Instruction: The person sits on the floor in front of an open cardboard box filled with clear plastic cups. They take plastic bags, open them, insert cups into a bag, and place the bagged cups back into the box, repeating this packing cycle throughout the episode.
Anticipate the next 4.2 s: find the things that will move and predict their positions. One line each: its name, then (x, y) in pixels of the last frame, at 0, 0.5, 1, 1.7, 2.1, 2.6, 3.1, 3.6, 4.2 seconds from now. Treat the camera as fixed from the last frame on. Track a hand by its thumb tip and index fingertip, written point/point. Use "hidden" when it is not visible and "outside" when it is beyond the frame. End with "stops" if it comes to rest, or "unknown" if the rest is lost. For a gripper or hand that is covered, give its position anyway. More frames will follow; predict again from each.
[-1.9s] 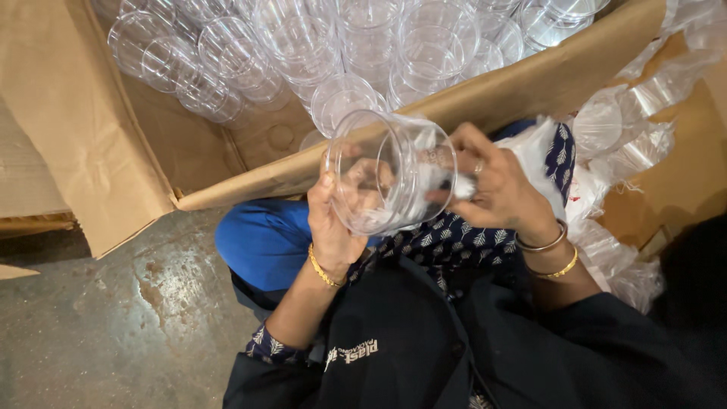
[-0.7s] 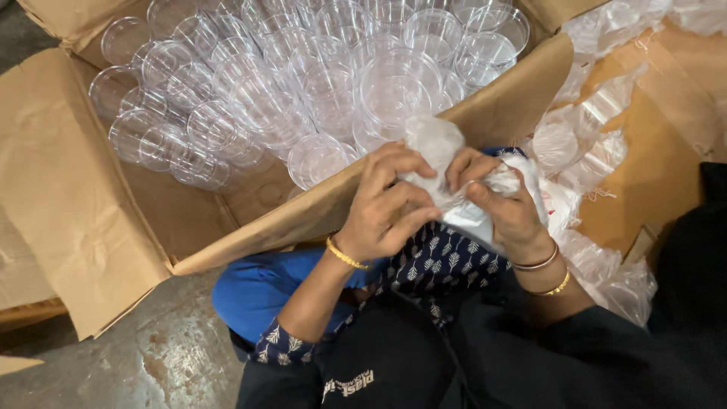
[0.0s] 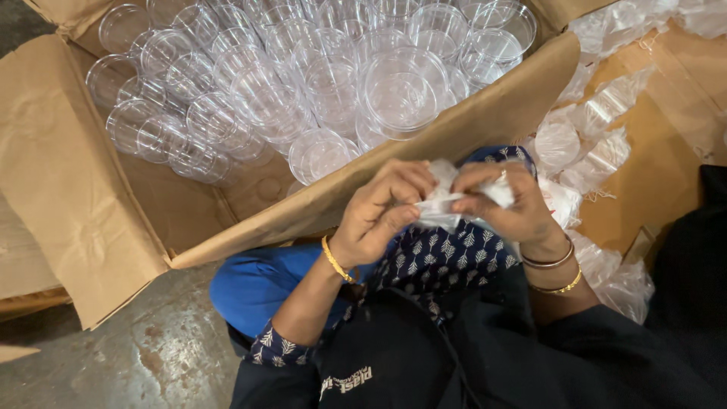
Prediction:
bundle of white plastic bags: (483, 199) (499, 197) (527, 193) (503, 180) (521, 195) (513, 208) (563, 214) (493, 178) (492, 170)
thin clear plastic bag: (441, 199) (482, 234) (533, 216) (473, 215) (446, 195) (432, 184) (441, 231) (432, 166) (409, 114)
left hand: (418, 215)/(415, 211) (430, 235)/(433, 224) (494, 286)/(462, 210) (384, 211)/(385, 198) (389, 218)/(387, 200) (396, 186)/(403, 176) (419, 242)/(414, 239) (387, 151)/(387, 147) (370, 102)/(363, 94)
right hand: (457, 207)/(459, 198) (535, 173)/(517, 190) (478, 193)/(470, 184) (488, 144)/(486, 146) (517, 190)/(519, 188) (480, 181)/(485, 182) (474, 234)/(470, 232) (477, 128)/(475, 113) (450, 82)/(452, 80)

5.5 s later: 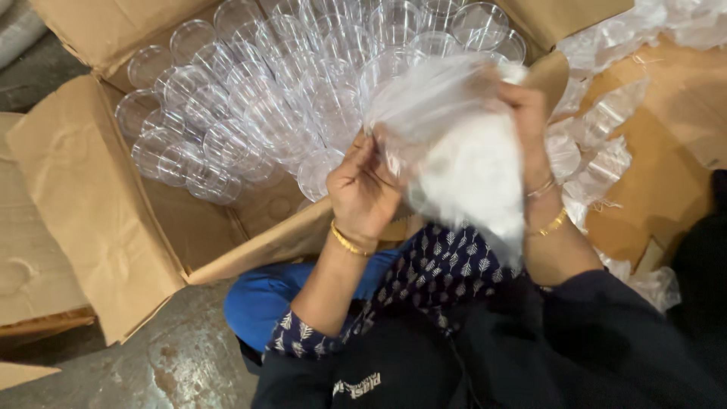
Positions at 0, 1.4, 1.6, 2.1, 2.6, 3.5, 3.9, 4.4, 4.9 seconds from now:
bundle of white plastic bags: (477, 170) (494, 161) (492, 158) (467, 187) (547, 275) (547, 282) (644, 167) (506, 201) (476, 216)
clear plastic cup: (398, 85) (398, 85) (398, 85) (403, 126) (504, 200) (518, 272) (717, 182) hidden hidden
thin clear plastic bag: (437, 125) (398, 113) (394, 117) (413, 140) (499, 216) (503, 261) (697, 180) hidden hidden
left hand: (359, 139)/(370, 135) (355, 93)/(355, 98) (350, 98)/(352, 103) (358, 131)/(367, 138) (441, 197)/(444, 202) (469, 249)/(470, 253) (449, 236)/(452, 214) (461, 219)/(448, 179) (449, 213)/(446, 206)
right hand: (504, 99)/(484, 98) (432, 76)/(423, 71) (429, 80)/(423, 75) (440, 126)/(431, 118) (522, 212)/(529, 215) (521, 201)/(520, 204) (682, 57)/(685, 74) (512, 192)/(515, 172) (459, 201)/(466, 197)

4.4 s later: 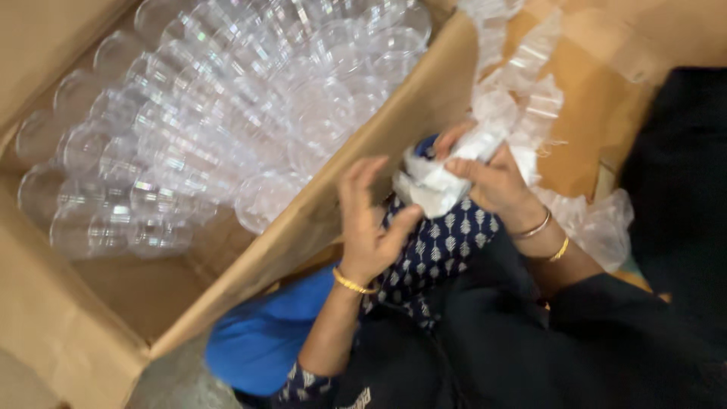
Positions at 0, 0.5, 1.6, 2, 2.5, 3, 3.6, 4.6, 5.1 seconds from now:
bundle of white plastic bags: (449, 176) (421, 202) (413, 202) (402, 215) (407, 213) (434, 114) (472, 102) (450, 143) (426, 156)
clear plastic cup: (327, 123) (327, 123) (327, 123) (327, 123) (327, 123) (327, 123) hidden (279, 144) (330, 170)
thin clear plastic bag: hidden hidden (393, 212) (391, 221) (367, 232) (313, 160) (374, 149) (303, 161) (347, 177)
left hand: (408, 208)/(384, 173) (395, 205)/(391, 199) (396, 213)/(375, 198) (370, 232)/(363, 239) (313, 229)/(310, 227) (267, 173)/(252, 165) (307, 130)/(304, 127) (219, 157)/(235, 125) (285, 166)/(303, 138)
right hand: (451, 166)/(449, 145) (401, 191)/(406, 185) (393, 184)/(395, 183) (379, 186)/(384, 194) (393, 193)/(412, 198) (345, 114)/(351, 111) (375, 83)/(365, 67) (365, 116)/(355, 111) (386, 115)/(387, 114)

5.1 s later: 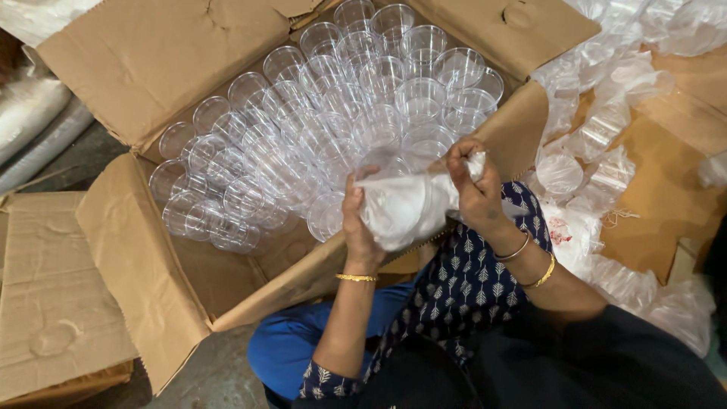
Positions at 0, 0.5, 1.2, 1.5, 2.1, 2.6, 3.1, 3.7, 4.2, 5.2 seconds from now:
bundle of white plastic bags: (483, 202) (482, 203) (466, 211) (494, 197) (507, 130) (481, 148) (382, 313) (393, 309) (390, 293) (405, 275)
clear plastic cup: (394, 199) (398, 197) (434, 320) (447, 311) (617, 126) (634, 123) (634, 123) (634, 123) hidden hidden
thin clear plastic bag: (407, 209) (409, 208) (438, 309) (442, 292) (617, 117) (633, 118) (633, 118) (633, 118) hidden hidden
left hand: (357, 190)/(375, 170) (363, 196)/(372, 172) (397, 299)/(434, 268) (401, 299)/(419, 256) (399, 264)/(400, 244) (377, 269)/(378, 258) (405, 315)/(394, 286) (412, 324)/(403, 303) (387, 306)/(377, 288) (367, 274)/(371, 271)
right hand: (451, 161)/(452, 161) (450, 176)/(458, 173) (433, 223)/(419, 214) (428, 219)/(424, 201) (547, 89)/(556, 48) (485, 145)/(495, 127) (382, 311)/(372, 291) (410, 317)/(409, 289) (396, 280)/(399, 269) (391, 237)/(386, 249)

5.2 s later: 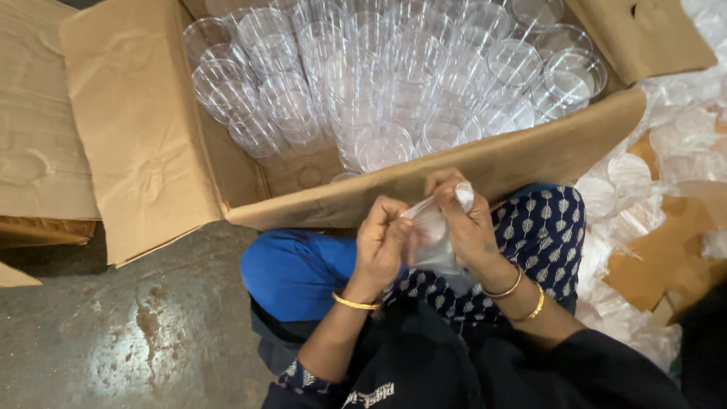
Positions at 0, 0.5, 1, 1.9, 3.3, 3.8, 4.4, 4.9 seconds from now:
bundle of white plastic bags: (443, 233) (492, 221) (488, 143) (571, 165) (476, 219) (464, 224) (465, 217) (462, 209)
clear plastic cup: hidden hidden (359, 96) (481, 204) hidden hidden hidden hidden
thin clear plastic bag: (427, 227) (405, 220) (362, 117) (495, 197) hidden hidden hidden hidden
left hand: (408, 217)/(410, 217) (348, 214)/(338, 190) (322, 77)/(308, 63) (425, 222)/(439, 182) (455, 186)/(449, 183) (442, 195)/(436, 191) (460, 198)/(453, 183) (459, 203)/(449, 192)
right hand: (445, 190)/(431, 201) (461, 203)/(484, 201) (397, 100)/(394, 92) (558, 159)/(560, 149) (478, 190)/(489, 183) (468, 176)/(466, 183) (455, 175)/(455, 194) (459, 177)/(454, 193)

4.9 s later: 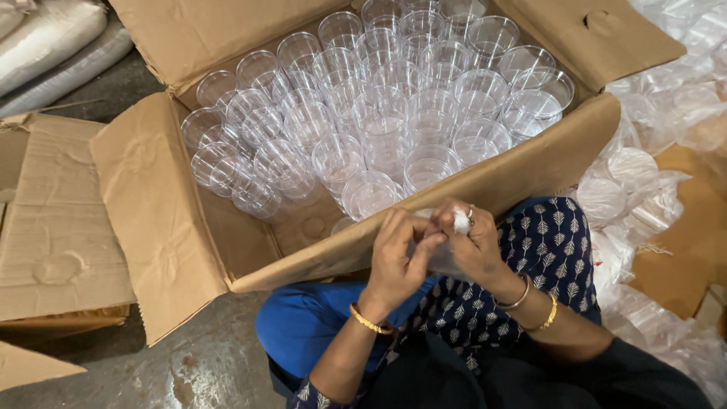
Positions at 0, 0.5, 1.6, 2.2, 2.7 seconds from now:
bundle of white plastic bags: (452, 244) (463, 261) (494, 146) (490, 151) (494, 164)
clear plastic cup: hidden hidden (381, 118) (388, 126) (434, 266)
thin clear plastic bag: (436, 250) (429, 262) (387, 135) (398, 124) (444, 250)
left hand: (444, 241)/(433, 232) (403, 250)/(398, 251) (347, 113)/(334, 107) (353, 117)/(348, 117) (429, 234)/(444, 222)
right hand: (441, 214)/(442, 229) (441, 209)/(434, 227) (406, 106)/(408, 93) (409, 131)/(410, 96) (419, 167)/(411, 164)

